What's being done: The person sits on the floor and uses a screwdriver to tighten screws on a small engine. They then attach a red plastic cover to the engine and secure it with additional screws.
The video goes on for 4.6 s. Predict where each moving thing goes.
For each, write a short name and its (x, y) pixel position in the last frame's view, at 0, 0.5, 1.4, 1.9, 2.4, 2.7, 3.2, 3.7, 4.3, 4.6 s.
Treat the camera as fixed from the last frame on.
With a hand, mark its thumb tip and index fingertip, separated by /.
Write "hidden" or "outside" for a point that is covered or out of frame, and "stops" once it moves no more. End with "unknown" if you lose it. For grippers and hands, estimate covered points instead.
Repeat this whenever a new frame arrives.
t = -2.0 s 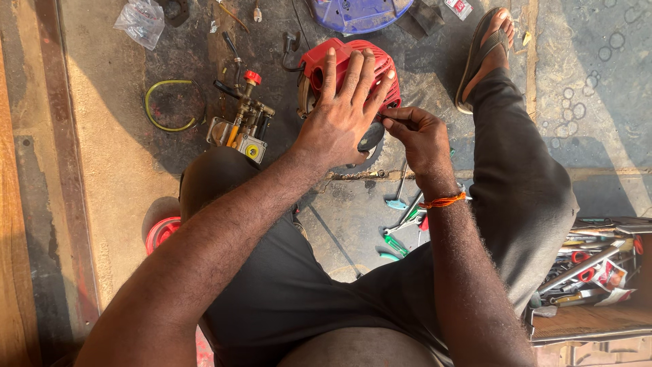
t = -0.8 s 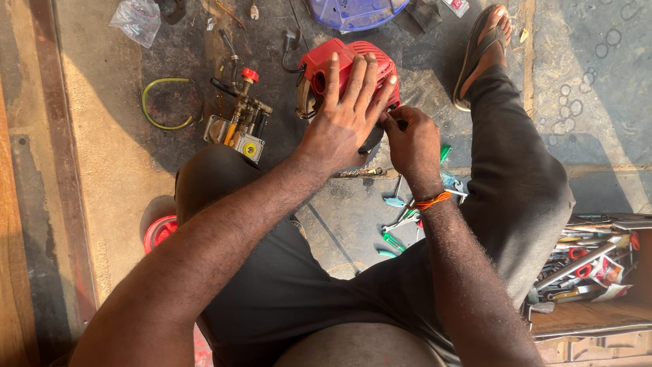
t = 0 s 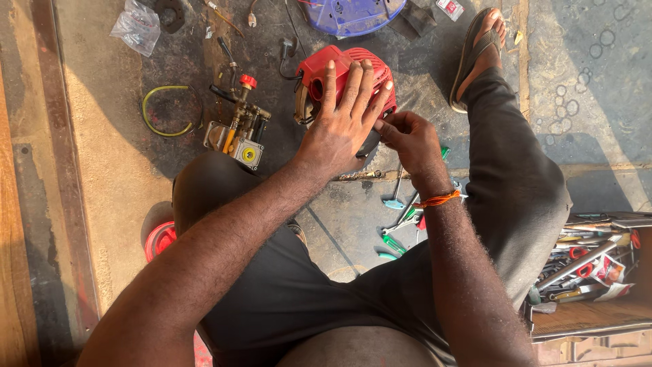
blue T-handle screwdriver: (396, 191) (396, 191) (396, 191) (396, 191) (397, 184) (391, 187) (452, 138) (420, 152) (413, 150) (413, 155)
left hand: (361, 150)/(385, 82) (363, 144)/(385, 82) (366, 153)/(381, 72) (352, 95)/(334, 46) (358, 92)/(347, 46) (356, 93)/(348, 52) (370, 143)/(373, 53) (381, 140)/(377, 57) (384, 137)/(378, 59) (377, 114)/(398, 82)
right hand: (377, 120)/(381, 125) (376, 122)/(382, 124) (374, 119)/(378, 120) (392, 114)/(387, 127) (387, 206)/(380, 193) (380, 206)/(378, 187) (451, 151)/(460, 149) (430, 170)/(438, 155) (431, 171)/(432, 156) (428, 167)/(440, 145)

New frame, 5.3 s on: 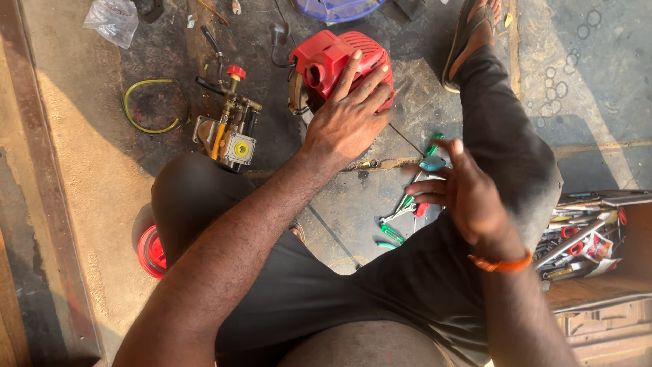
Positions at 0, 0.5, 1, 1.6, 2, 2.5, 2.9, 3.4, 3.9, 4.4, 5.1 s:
small engine with red cover: (341, 85) (341, 84) (342, 85) (342, 86) (343, 86) (343, 85) (342, 85) (346, 84) (355, 96) (372, 125) (370, 133)
blue T-handle screwdriver: (416, 149) (415, 149) (416, 149) (415, 150) (413, 152) (412, 151) (414, 151) (414, 149) (411, 152) (416, 214) (364, 206)
left hand: (379, 121)/(374, 117) (378, 121)/(373, 118) (380, 122)/(376, 114) (380, 123)/(375, 113) (382, 121)/(376, 114) (380, 120)/(376, 113) (383, 119)/(381, 110) (392, 116)/(388, 107) (369, 95)/(331, 44) (399, 151)/(366, 92) (368, 108)/(355, 91)
right hand: (438, 155)/(428, 139) (445, 161)/(453, 136) (424, 174)/(465, 128) (443, 148)/(420, 141) (437, 153)/(421, 143) (432, 168)/(451, 132) (428, 179)/(455, 134) (422, 177)/(440, 145) (433, 178)/(437, 162) (415, 201)/(426, 192) (436, 107)/(440, 95)

